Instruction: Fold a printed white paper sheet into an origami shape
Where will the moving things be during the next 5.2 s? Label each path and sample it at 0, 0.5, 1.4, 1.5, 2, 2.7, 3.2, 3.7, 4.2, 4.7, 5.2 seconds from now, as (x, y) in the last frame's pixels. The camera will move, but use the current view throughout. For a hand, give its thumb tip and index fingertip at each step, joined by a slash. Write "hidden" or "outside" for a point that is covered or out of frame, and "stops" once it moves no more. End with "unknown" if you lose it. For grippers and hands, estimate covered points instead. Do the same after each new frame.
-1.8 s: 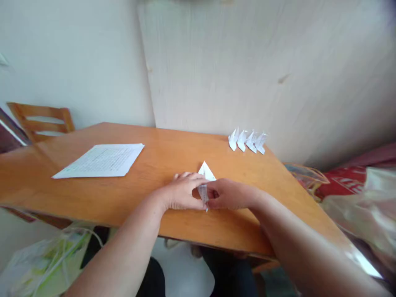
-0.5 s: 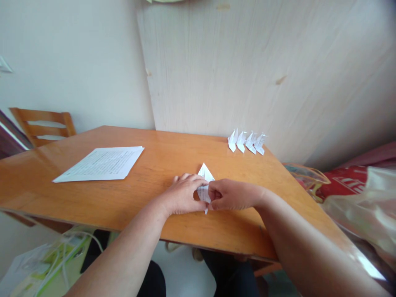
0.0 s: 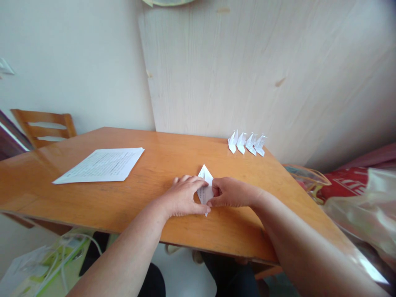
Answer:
left hand: (209, 213)/(209, 186) (209, 213)/(209, 185) (205, 200)/(211, 187) (205, 199)/(211, 187) (207, 205)/(210, 187) (203, 205)/(208, 176) (203, 196)/(209, 180) (204, 201)/(209, 181) (203, 202)/(206, 172) (198, 202)/(203, 178) (193, 223)/(205, 220)
right hand: (212, 207)/(217, 199) (219, 188)/(223, 186) (214, 203)/(216, 199) (213, 205)/(215, 201) (211, 205)/(214, 205) (210, 190)/(207, 191) (212, 201)/(209, 205) (213, 213)/(219, 223) (210, 189)/(208, 191) (208, 189)/(206, 190) (206, 190)/(207, 192)

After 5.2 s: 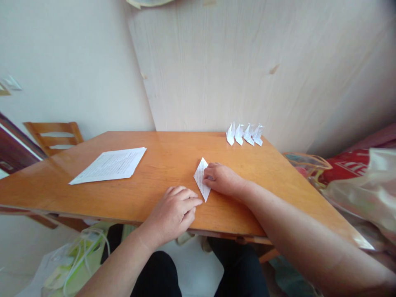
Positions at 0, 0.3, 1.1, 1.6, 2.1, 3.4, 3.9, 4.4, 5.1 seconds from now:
left hand: (193, 209)/(205, 206) (195, 210)/(208, 205) (201, 211)/(207, 211) (200, 207)/(210, 201) (199, 203)/(207, 199) (202, 193)/(204, 180) (204, 198)/(203, 180) (204, 197)/(206, 180) (204, 197)/(204, 178)
right hand: (205, 181)/(206, 182) (206, 180)/(208, 183) (206, 180)/(208, 183) (206, 180)/(208, 183) (206, 180)/(207, 183) (206, 181)/(207, 183) (209, 173)/(206, 176) (211, 177)/(208, 183) (215, 175)/(209, 176)

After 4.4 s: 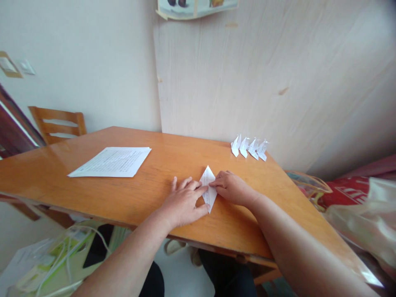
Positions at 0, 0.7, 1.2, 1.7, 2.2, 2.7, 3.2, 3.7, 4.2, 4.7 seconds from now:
partly folded printed white origami paper: (209, 188) (210, 187) (209, 187) (208, 187) (208, 188) (204, 181) (202, 172) (198, 178) (204, 195) (206, 193)
left hand: (208, 207)/(211, 189) (208, 207)/(208, 186) (197, 198)/(205, 186) (199, 198)/(205, 190) (200, 199)/(205, 189) (200, 187)/(205, 188) (196, 181)/(199, 182) (192, 178)/(193, 176) (190, 175)/(189, 174) (183, 176)/(185, 173)
right hand: (215, 187)/(212, 192) (220, 185)/(214, 185) (220, 187)/(212, 188) (219, 189)/(214, 190) (220, 188)/(214, 190) (216, 185)/(209, 188) (214, 176)/(207, 183) (209, 180)/(210, 186) (210, 190)/(211, 193) (214, 187)/(210, 185)

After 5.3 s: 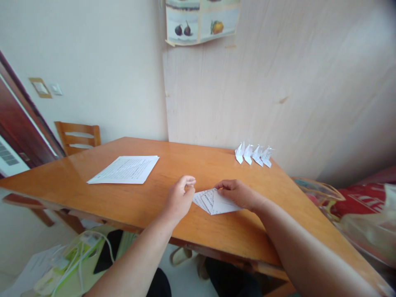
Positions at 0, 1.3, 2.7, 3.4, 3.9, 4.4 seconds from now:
left hand: (192, 187)/(194, 181) (205, 201)/(213, 196) (203, 206)/(203, 210) (211, 221)/(208, 216) (200, 206)/(204, 210) (201, 207)/(200, 205)
right hand: (220, 194)/(214, 194) (223, 195)/(220, 195) (224, 199)/(221, 200) (228, 204)/(217, 208) (226, 206)/(219, 212) (221, 203)/(225, 208)

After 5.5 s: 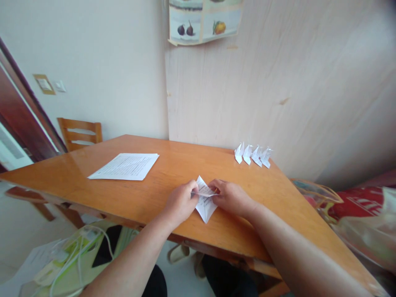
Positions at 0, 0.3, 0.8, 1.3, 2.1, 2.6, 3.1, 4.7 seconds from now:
left hand: (197, 195)/(198, 195) (196, 193)/(201, 188) (195, 192)/(197, 187) (193, 192)/(192, 190) (197, 192)/(197, 190) (199, 197)/(203, 198) (201, 197)/(206, 198) (206, 203)/(203, 200)
right hand: (216, 197)/(210, 192) (216, 193)/(214, 192) (217, 192)/(217, 195) (211, 193)/(215, 198) (211, 191)/(216, 197) (215, 190)/(216, 194) (222, 203)/(220, 206) (215, 182)/(216, 182)

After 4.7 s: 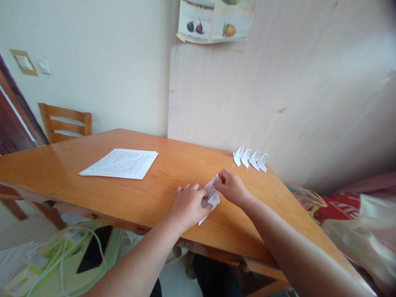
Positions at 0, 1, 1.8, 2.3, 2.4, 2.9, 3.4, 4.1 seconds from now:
left hand: (209, 205)/(206, 202) (209, 205)/(209, 200) (208, 205)/(212, 199) (200, 196)/(213, 197) (200, 194)/(211, 198) (209, 196)/(212, 199) (208, 196)/(208, 178) (187, 181)/(188, 180)
right hand: (218, 184)/(218, 183) (216, 178)/(216, 175) (217, 181)/(219, 184) (222, 182)/(229, 189) (223, 185)/(230, 191) (227, 180)/(227, 184) (214, 196)/(208, 191) (214, 199)/(208, 194)

